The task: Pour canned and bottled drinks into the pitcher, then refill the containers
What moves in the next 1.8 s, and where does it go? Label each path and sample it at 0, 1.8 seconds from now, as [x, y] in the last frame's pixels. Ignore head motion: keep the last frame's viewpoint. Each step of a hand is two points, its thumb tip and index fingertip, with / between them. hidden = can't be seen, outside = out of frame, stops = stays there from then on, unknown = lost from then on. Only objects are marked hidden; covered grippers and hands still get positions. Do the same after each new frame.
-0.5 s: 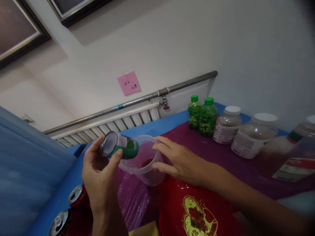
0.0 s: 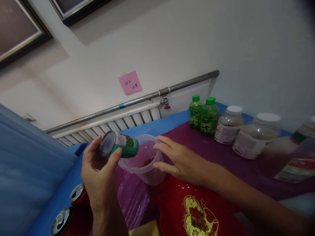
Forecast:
green drink can: [120, 146] [117, 157]
left hand: [118, 145]/[99, 136] [118, 158]/[113, 158]

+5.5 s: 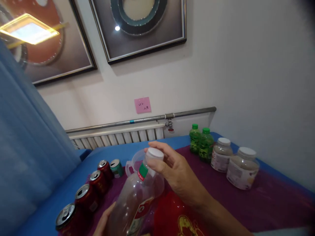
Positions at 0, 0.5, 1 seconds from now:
white cap of red-label bottle: [155, 155] [178, 144] [180, 146]
right hand: [147, 159]/[147, 147] [171, 144]/[169, 137] [172, 149]/[169, 138]

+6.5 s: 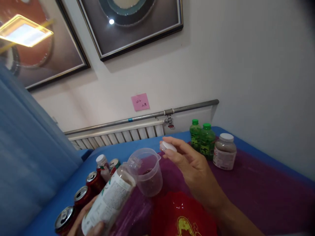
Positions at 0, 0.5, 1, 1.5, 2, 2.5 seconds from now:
bottle with white leaf-print label: hidden [102, 175] [117, 156] [103, 169] [119, 191] [141, 220]
white cap of leaf-print bottle: [168, 147] [170, 149] [166, 149] [161, 152] [150, 161] [141, 179]
right hand: [165, 148]/[160, 140] [166, 153]/[161, 141] [163, 156]/[159, 140] [159, 155]/[156, 145] [149, 162]/[144, 154] [140, 185]/[132, 172]

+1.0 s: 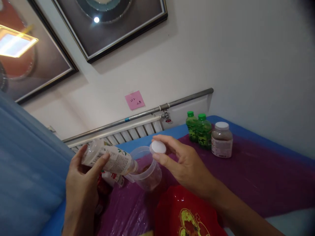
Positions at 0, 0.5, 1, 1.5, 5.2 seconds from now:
bottle with white leaf-print label: [111, 159] [100, 173] [124, 196] [146, 218] [105, 192]
bottle with white flower-print label: [222, 142] [222, 142] [222, 142] [222, 142] [100, 175]
white cap of leaf-print bottle: [158, 147] [155, 149] [147, 159] [142, 178] hidden
white cap of flower-print bottle: [222, 126] [222, 126] [222, 126] [222, 126] [165, 156]
left hand: [105, 150]/[86, 143] [98, 177]/[82, 165] unknown
right hand: [155, 154]/[151, 138] [151, 153]/[149, 143] [143, 162]/[138, 154] [133, 186]/[126, 174] [164, 161]/[158, 149]

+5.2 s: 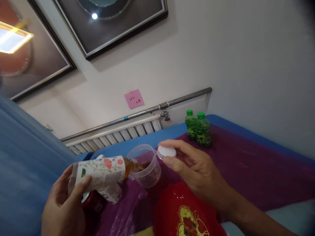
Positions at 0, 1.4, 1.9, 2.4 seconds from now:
bottle with white flower-print label: [101, 172] [124, 200] [132, 211] [140, 220]
white cap of flower-print bottle: [167, 152] [159, 156] [148, 173] [142, 185]
left hand: [86, 173]/[72, 167] [130, 216]/[123, 197] unknown
right hand: [165, 157]/[160, 146] [157, 160]/[152, 152] [149, 178]/[142, 168] [145, 192]/[136, 176]

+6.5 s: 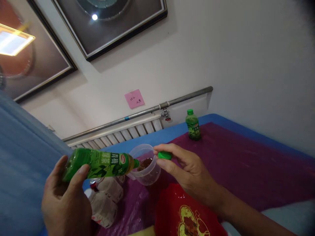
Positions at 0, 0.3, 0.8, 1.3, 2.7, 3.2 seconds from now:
green tea bottle: [101, 165] [102, 162] [103, 161] [101, 165] [140, 227] [141, 231]
green bottle cap: [164, 155] [163, 158] [161, 158] [158, 158] [146, 184] [130, 217]
left hand: [86, 162]/[65, 158] [88, 158]/[68, 155] [92, 155]/[72, 151] [90, 163]/[69, 154] outside/[134, 221] outside/[134, 214]
right hand: [159, 159]/[152, 150] [156, 163]/[151, 151] [158, 162]/[150, 154] [157, 161]/[151, 155] [147, 189]/[137, 179] [142, 226]/[117, 217]

